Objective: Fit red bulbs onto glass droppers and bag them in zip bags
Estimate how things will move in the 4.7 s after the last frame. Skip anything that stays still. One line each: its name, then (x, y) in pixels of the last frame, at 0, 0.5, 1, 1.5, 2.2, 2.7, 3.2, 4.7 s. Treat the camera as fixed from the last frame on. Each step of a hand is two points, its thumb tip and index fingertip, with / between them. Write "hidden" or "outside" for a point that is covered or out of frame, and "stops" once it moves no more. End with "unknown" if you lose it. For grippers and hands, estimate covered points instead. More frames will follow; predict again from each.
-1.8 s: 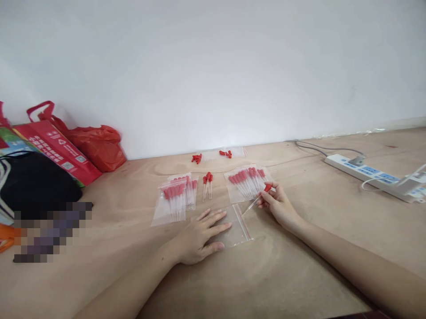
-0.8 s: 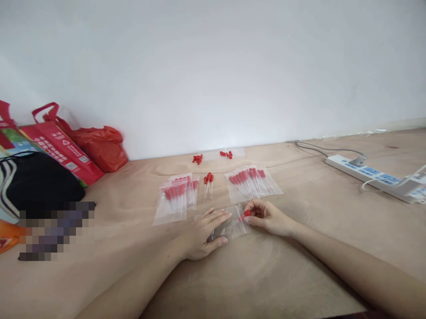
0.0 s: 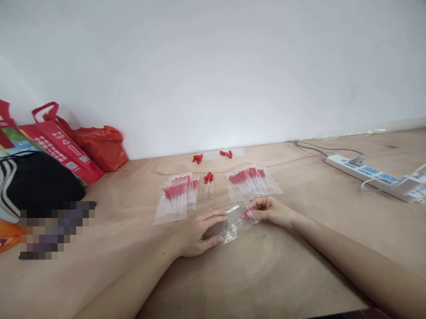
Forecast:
glass dropper with red bulb: hidden hidden hidden (220, 185) (272, 190) (257, 200) (240, 214) hidden
left hand: (222, 240)/(229, 219) (218, 242)/(227, 224) (213, 238)/(223, 222) (213, 239)/(222, 222) (215, 243)/(222, 222) (215, 243)/(223, 220) (216, 243)/(223, 217) (216, 245)/(219, 224)
right hand: (249, 216)/(247, 217) (256, 212)/(253, 214) (210, 175)/(215, 172) (217, 183)/(217, 179) (274, 178)/(279, 178) (259, 191)/(266, 194) (248, 214)/(252, 210) (219, 179)/(223, 176)

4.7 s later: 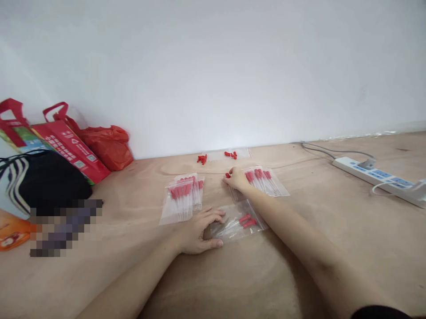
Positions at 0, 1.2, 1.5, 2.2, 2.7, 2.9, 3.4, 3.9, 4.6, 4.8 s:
glass dropper with red bulb: (231, 184) (267, 202) (258, 204) (237, 221) hidden hidden hidden hidden hidden hidden
glass dropper with red bulb: hidden (233, 186) (233, 186) (233, 186) (232, 186) (233, 183) (268, 195) (257, 202) (239, 216) hidden
right hand: (225, 179)/(229, 177) (270, 190)/(275, 191) (264, 194)/(270, 195) (254, 200)/(251, 200) (230, 186)/(228, 177) (230, 182)/(232, 174) (267, 191)/(274, 182) (262, 193)/(266, 192) (247, 209)/(251, 210) (250, 203)/(254, 209)

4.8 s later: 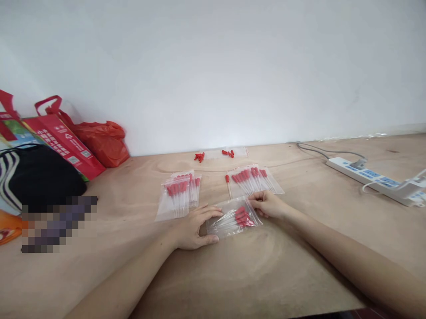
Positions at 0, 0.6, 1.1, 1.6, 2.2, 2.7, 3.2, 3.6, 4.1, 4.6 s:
glass dropper with red bulb: (229, 186) (225, 182) (268, 191) (251, 196) (240, 205) (235, 209) hidden hidden hidden hidden
right hand: (245, 201)/(248, 207) (222, 179)/(221, 178) (270, 182)/(275, 178) (259, 188)/(264, 187) (247, 202)/(251, 200) (242, 205)/(244, 202) (237, 201)/(234, 205) (241, 202)/(246, 203) (241, 199)/(243, 204) (246, 204)/(243, 190)

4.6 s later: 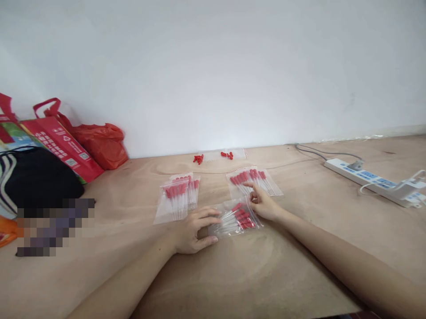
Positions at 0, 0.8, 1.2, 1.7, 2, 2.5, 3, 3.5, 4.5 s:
clear zip bag: (235, 218) (226, 194) (223, 192) (219, 192) stops
left hand: (216, 240)/(224, 226) (213, 215)/(216, 204) (218, 205)/(215, 209) (209, 208)/(213, 204) (208, 205)/(214, 200) (208, 204)/(212, 205) (207, 203)/(210, 204) (208, 203)/(212, 204) (213, 203)/(217, 203)
right hand: (246, 206)/(242, 192) (240, 207)/(237, 194) (225, 202)/(224, 197) (231, 211)/(226, 201) (236, 204)/(229, 202) (234, 201)/(233, 202) (236, 201)/(236, 204) (230, 202)/(229, 203) (226, 203)/(228, 206)

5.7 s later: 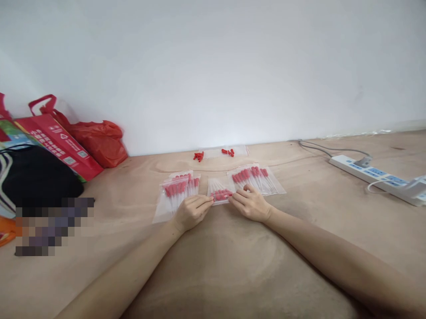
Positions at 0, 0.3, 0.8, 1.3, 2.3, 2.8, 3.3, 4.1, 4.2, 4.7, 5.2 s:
clear zip bag: (220, 191) (221, 191) (226, 188) (285, 177) (289, 179) stops
zip bag of red-bulb droppers: (170, 201) (170, 201) (170, 201) (175, 197) (210, 178) (216, 189) (217, 187) (214, 186) stops
left hand: (212, 204)/(216, 204) (211, 204)/(215, 206) (202, 195)/(201, 183) (182, 187)/(168, 181) (213, 181)/(201, 173) (210, 200)/(214, 196) (207, 200)/(211, 200) (219, 199)/(223, 198) (220, 200)/(223, 198) (219, 201)/(222, 201) (216, 199)/(218, 199)
right hand: (233, 200)/(233, 203) (234, 199)/(241, 205) (242, 193)/(236, 194) (297, 184)/(296, 185) (217, 179)/(217, 163) (231, 196)/(223, 195) (234, 195)/(232, 196) (227, 198)/(225, 198) stops

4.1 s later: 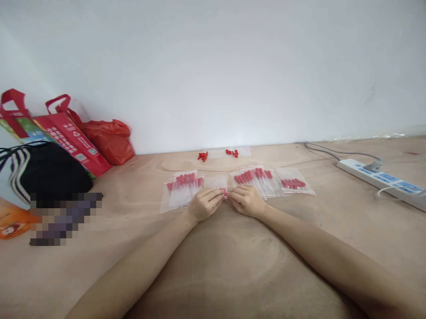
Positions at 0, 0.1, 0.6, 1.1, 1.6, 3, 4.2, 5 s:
zip bag of red-bulb droppers: (218, 186) (218, 186) (217, 187) (217, 187) (218, 187) (222, 192) (293, 178) (293, 178)
zip bag of red-bulb droppers: (248, 182) (248, 182) (248, 182) (248, 182) (248, 182) (248, 182) (236, 204) (222, 162)
left hand: (223, 199)/(226, 198) (223, 199)/(226, 198) (222, 201)/(225, 201) (219, 199)/(221, 199) (213, 199)/(216, 199) (216, 205)/(215, 204) (232, 206)/(235, 193) (213, 164)/(210, 159)
right hand: (230, 198)/(229, 199) (229, 198)/(228, 200) (229, 199)/(226, 199) (230, 197)/(226, 197) (235, 196)/(230, 197) (231, 199)/(220, 193) (243, 186)/(245, 187) (235, 158)/(237, 161)

